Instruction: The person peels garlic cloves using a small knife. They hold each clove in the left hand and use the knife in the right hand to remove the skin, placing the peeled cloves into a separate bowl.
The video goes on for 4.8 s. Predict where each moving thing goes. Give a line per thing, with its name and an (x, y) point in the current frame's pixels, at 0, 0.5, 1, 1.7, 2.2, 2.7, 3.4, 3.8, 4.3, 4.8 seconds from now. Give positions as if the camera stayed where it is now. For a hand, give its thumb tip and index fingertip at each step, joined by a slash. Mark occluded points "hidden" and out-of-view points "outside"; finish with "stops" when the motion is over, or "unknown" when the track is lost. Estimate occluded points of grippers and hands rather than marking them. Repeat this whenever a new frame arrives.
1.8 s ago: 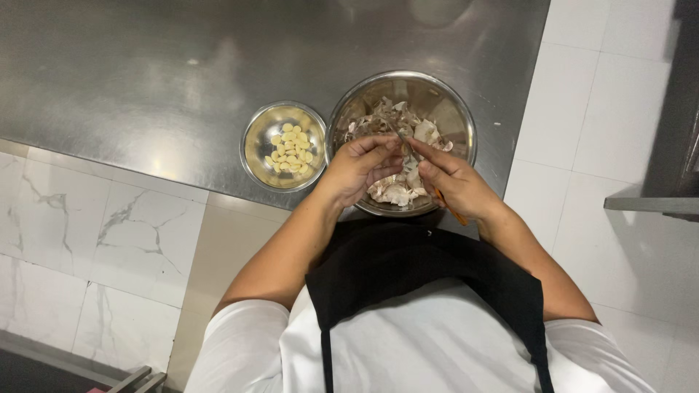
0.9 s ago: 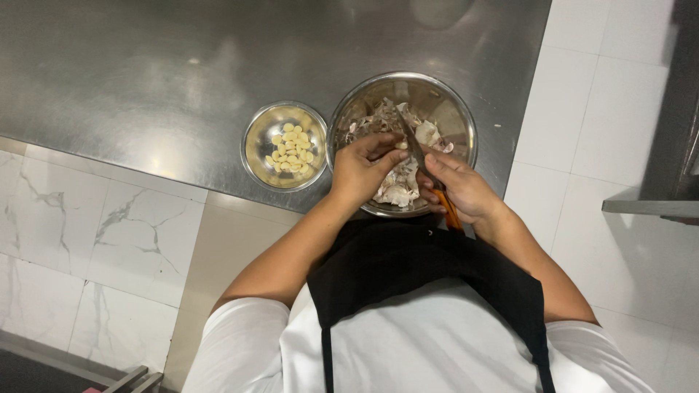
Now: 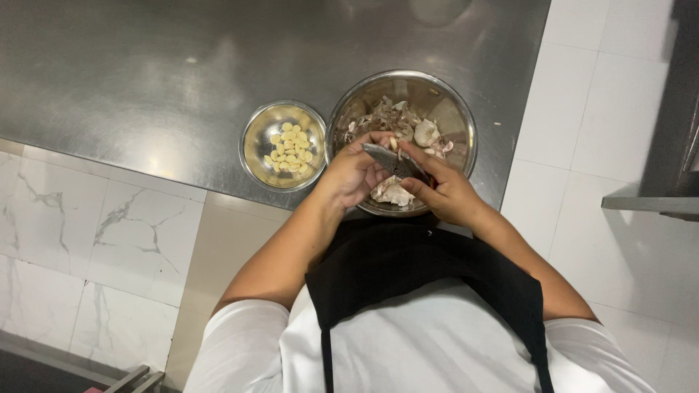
orange-handled knife: (406, 167) (406, 167) (426, 172) (408, 169) (406, 168) (434, 165) (460, 165) (459, 169) (458, 169) (432, 172)
small garlic clove: (393, 143) (394, 145) (393, 150) (396, 147) (394, 148) (401, 151) (318, 139) hidden hidden hidden
left hand: (386, 143)/(392, 137) (388, 154)/(398, 144) (391, 150)/(400, 140) (387, 152)/(396, 136) (387, 154)/(396, 139) (393, 153)/(402, 138) (318, 141)/(318, 131) (379, 167)/(383, 152) (392, 161)/(402, 143) (390, 150)/(387, 127)
right hand: (403, 185)/(402, 144) (404, 184)/(399, 146) (425, 163)/(411, 138) (407, 186)/(403, 147) (408, 184)/(400, 152) (443, 150)/(419, 147) (473, 136)/(426, 147) (460, 153)/(430, 153) (455, 162)/(433, 158) (432, 172)/(422, 180)

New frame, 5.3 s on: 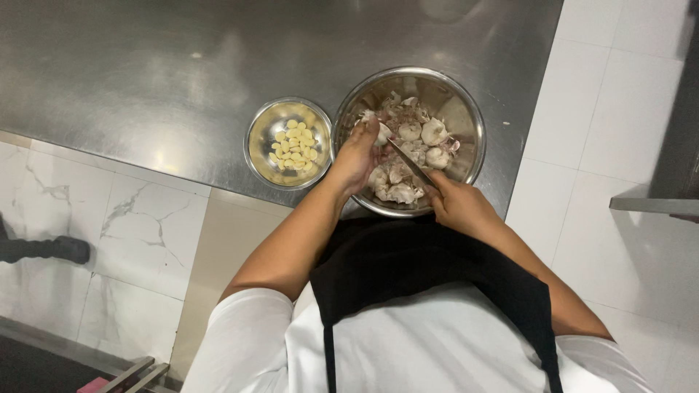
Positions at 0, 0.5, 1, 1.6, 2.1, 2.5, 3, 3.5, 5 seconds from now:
orange-handled knife: (421, 174) (423, 174) (428, 177) (430, 171) (475, 169) (441, 176) (436, 175) (435, 173) (430, 168)
garlic bulb: (378, 131) (376, 126) (386, 126) (391, 128) (401, 151) (408, 129) (402, 134) (408, 135) (396, 141)
left hand: (372, 117)/(383, 118) (385, 122)/(373, 111) (398, 128)/(383, 115) (401, 124)/(391, 124) (399, 169)/(389, 137) (391, 117)/(405, 119) (381, 120)/(401, 114) (387, 125)/(405, 116) (409, 139)/(400, 127)
right hand: (427, 192)/(423, 175) (433, 194)/(429, 176) (437, 192)/(434, 173) (430, 182)/(432, 165) (459, 171)/(458, 170) (443, 186)/(442, 196) (436, 185)/(433, 190) (438, 178)/(432, 181) (427, 175)/(430, 173)

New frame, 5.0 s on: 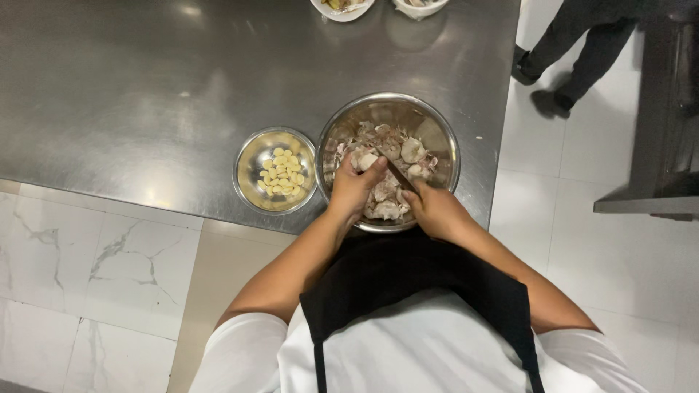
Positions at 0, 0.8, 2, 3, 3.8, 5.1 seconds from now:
orange-handled knife: (407, 186) (420, 173) (433, 178) (417, 189) (426, 182) (385, 172)
garlic bulb: (366, 162) (388, 182) hidden hidden hidden hidden
plump garlic clove: hidden hidden hidden hidden (365, 168) (380, 148)
left hand: (384, 160)/(375, 151) (399, 198)/(390, 168) (377, 147)/(381, 140) (376, 173)/(373, 163) (372, 175)/(367, 158) (376, 146)/(389, 132)
right hand: (405, 192)/(408, 191) (403, 187)/(402, 184) (414, 182)/(412, 180) (402, 198)/(407, 188) (412, 182)/(415, 190) (390, 197)/(398, 136)

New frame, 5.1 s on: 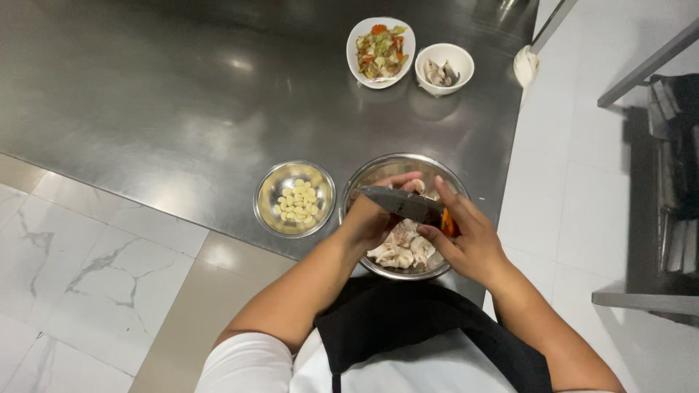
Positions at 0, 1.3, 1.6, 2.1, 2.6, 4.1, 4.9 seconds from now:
orange-handled knife: (418, 209) (451, 220) (420, 214) (419, 206) (418, 216) (414, 208) (416, 209)
left hand: (410, 184)/(420, 174) (408, 202)/(416, 190) (401, 198)/(408, 184) (401, 200)/(410, 187) (405, 210)/(408, 183) (404, 202)/(402, 188) (402, 200)/(401, 187)
right hand: (420, 233)/(436, 177) (447, 203)/(441, 183) (422, 233)/(425, 191) (422, 220)/(415, 197) (419, 231)/(419, 194) (419, 220)/(411, 196) (418, 220)/(412, 197)

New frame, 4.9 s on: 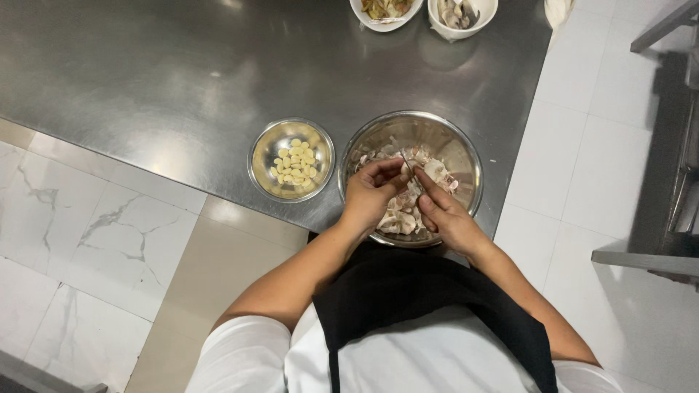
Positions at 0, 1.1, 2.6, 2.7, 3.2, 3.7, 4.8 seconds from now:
orange-handled knife: (419, 186) (421, 187) (429, 188) (430, 188) (441, 185) (438, 190) (418, 186)
plump garlic clove: (405, 170) (402, 173) (410, 176) (409, 173) (384, 163) (391, 165) (400, 175)
left hand: (405, 176)/(403, 161) (405, 177)/(404, 167) (404, 176)/(408, 169) (402, 172)/(411, 169) (376, 156)/(391, 160) (386, 164)/(396, 161) (395, 172)/(405, 168)
right hand: (421, 198)/(415, 171) (426, 192)/(416, 175) (442, 183)/(417, 182) (442, 183)/(418, 185) (456, 176)/(433, 184) (451, 180)/(421, 179) (419, 205)/(419, 173)

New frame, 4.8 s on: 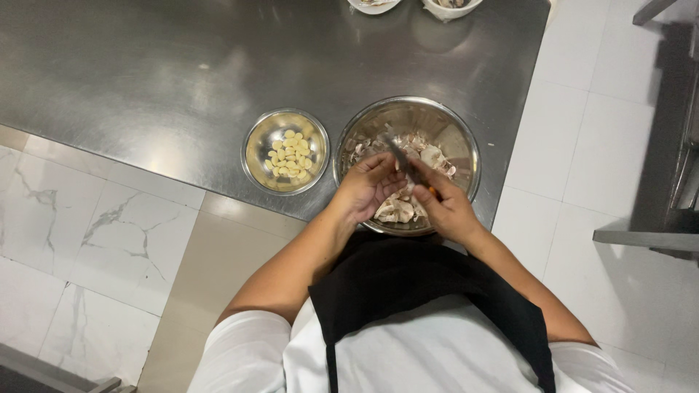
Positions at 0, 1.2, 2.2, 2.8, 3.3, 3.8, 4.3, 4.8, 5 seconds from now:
orange-handled knife: (413, 174) (408, 185) (427, 177) (403, 183) (408, 177) (426, 172) (415, 176) (421, 185) (423, 185)
left hand: (390, 160)/(400, 155) (390, 159)/(401, 155) (387, 157)/(398, 149) (389, 167)/(399, 153) (391, 169)/(399, 158) (392, 168)/(397, 151) (400, 172)/(401, 156) stops
right hand: (414, 192)/(414, 159) (410, 201)/(406, 165) (430, 180)/(425, 149) (401, 204)/(407, 161) (407, 194)/(406, 162) (424, 181)/(421, 156) (417, 191)/(409, 164) (426, 189)/(411, 163) (437, 187)/(410, 170)

